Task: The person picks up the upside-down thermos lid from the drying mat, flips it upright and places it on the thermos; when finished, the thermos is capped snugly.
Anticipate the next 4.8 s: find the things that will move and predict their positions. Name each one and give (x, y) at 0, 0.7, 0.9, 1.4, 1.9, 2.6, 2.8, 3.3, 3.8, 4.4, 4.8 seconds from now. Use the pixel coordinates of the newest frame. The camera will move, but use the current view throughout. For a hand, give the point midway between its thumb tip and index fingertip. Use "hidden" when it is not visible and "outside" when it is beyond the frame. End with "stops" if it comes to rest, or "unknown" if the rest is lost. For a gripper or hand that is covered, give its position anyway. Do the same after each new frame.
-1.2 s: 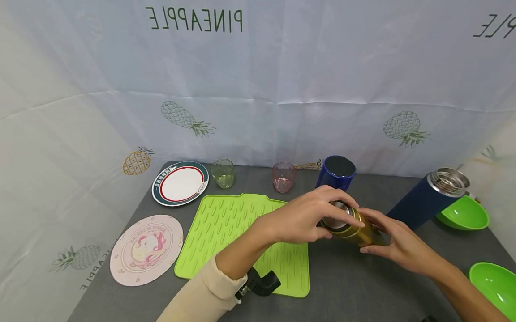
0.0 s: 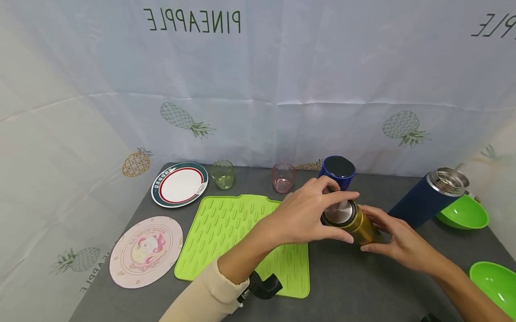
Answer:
gold thermos body: (365, 230) (364, 231) (363, 231) (365, 230) (365, 231) (368, 230) (367, 227) (365, 227) (366, 229) (366, 222) (374, 198)
gold lid with silver top: (342, 213) (341, 215) (339, 217) (342, 215) (342, 216) (345, 217) (343, 213) (341, 214) (341, 216) (354, 204) (390, 170)
left hand: (357, 223) (354, 223) (349, 225) (353, 226) (355, 229) (350, 236) (356, 226) (354, 227) (353, 233) (343, 212) (287, 197)
right hand: (361, 231) (360, 231) (359, 231) (360, 231) (360, 230) (360, 232) (360, 229) (359, 230) (359, 231) (368, 222) (381, 196)

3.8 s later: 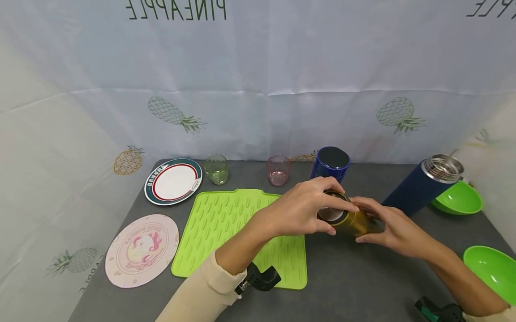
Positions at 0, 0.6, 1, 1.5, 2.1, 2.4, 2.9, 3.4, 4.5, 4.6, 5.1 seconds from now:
gold thermos body: (360, 223) (361, 217) (368, 192) stops
gold lid with silver top: (335, 210) (349, 196) (385, 161) (383, 161) (387, 162) stops
navy lid with black top: hidden hidden (279, 214) (279, 214) (279, 214) (279, 214) (277, 213) (275, 199) (312, 205) (315, 205) (314, 201)
left hand: (349, 225) (338, 205) (282, 191) (274, 213) (281, 216) (282, 217) (281, 216) (278, 203) (315, 208) (314, 204) (311, 199)
right hand: (355, 223) (363, 213) (376, 187) (372, 187) (375, 187) (374, 189) (380, 193) (404, 203) (325, 212) (328, 212) (333, 213)

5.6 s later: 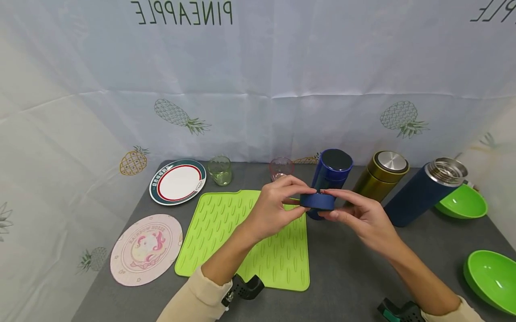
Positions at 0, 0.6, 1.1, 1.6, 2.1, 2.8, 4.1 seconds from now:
navy lid with black top: (318, 200) (318, 202) (315, 203) (304, 200) (301, 201) (300, 204) (317, 200)
matte navy thermos body: (422, 194) (422, 194) (422, 194) (422, 194) (422, 194) (418, 194) (413, 221)
left hand: (313, 203) (316, 204) (318, 213) (306, 212) (303, 213) (302, 216) (318, 211)
right hand: (331, 205) (332, 211) (330, 217) (392, 213) (477, 181) (433, 192) (422, 219)

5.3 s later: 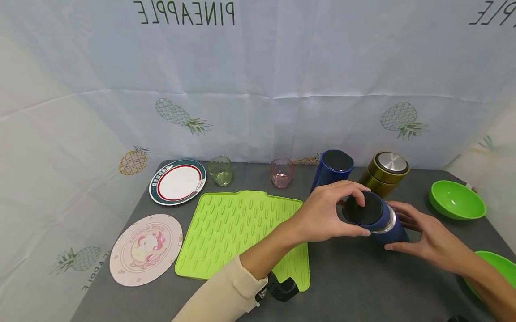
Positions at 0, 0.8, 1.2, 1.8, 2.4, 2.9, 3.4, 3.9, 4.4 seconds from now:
navy lid with black top: (364, 211) (374, 218) stops
left hand: (368, 222) (384, 227) (391, 225) (384, 229) (389, 228) (387, 229) (390, 229) stops

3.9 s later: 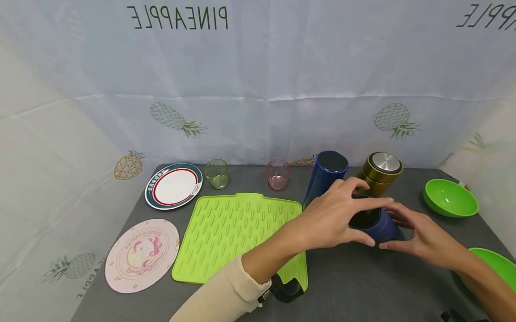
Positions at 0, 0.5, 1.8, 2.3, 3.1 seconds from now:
navy lid with black top: (368, 219) (369, 219) (364, 218) (364, 222) (397, 208)
left hand: (385, 225) (385, 226) (379, 226) (376, 241) (372, 223)
right hand: (381, 228) (382, 229) (378, 229) (378, 232) (399, 224)

